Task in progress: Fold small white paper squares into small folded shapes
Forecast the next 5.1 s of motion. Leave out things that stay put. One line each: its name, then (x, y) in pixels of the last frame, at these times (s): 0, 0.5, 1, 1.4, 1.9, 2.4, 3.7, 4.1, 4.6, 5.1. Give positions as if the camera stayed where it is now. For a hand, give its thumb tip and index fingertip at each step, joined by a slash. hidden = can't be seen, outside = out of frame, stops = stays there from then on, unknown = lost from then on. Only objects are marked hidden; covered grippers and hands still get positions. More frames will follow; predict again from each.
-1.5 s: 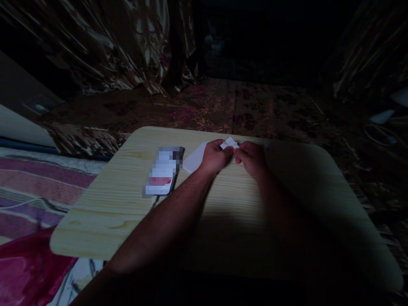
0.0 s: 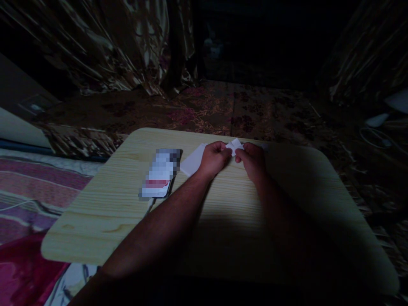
small folded white paper: (235, 146) (233, 144) (233, 147) (232, 150) (231, 152) (229, 145) (231, 149) (232, 152) stops
left hand: (232, 150)/(228, 153) (230, 146)/(227, 146) (226, 138)/(230, 144) (231, 142)/(231, 147) (232, 149)/(230, 143) (230, 149)/(225, 142) (233, 150)/(231, 145) stops
right hand: (237, 151)/(238, 155) (235, 147)/(236, 149) (237, 148)/(237, 149) (235, 150)/(233, 148) (236, 152)/(234, 141) (232, 149)/(233, 148) (234, 148)/(236, 146) (234, 149)/(235, 148) stops

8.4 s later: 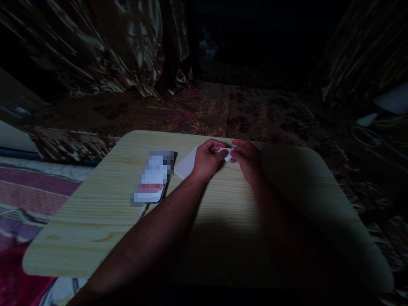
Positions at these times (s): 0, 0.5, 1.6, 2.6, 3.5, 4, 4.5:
right hand: (229, 151)/(233, 144) (229, 150)/(231, 149) (230, 151)/(231, 152) stops

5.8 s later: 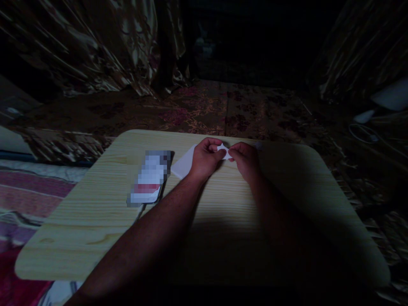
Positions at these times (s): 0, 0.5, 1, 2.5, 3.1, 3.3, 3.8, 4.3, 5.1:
left hand: (228, 151)/(221, 144) (228, 152)/(222, 145) (229, 153)/(224, 146) (231, 157)/(225, 147) (230, 159)/(227, 148) (230, 159)/(227, 148) (229, 158)/(226, 147) (228, 157)/(225, 146) (227, 154)/(222, 144)

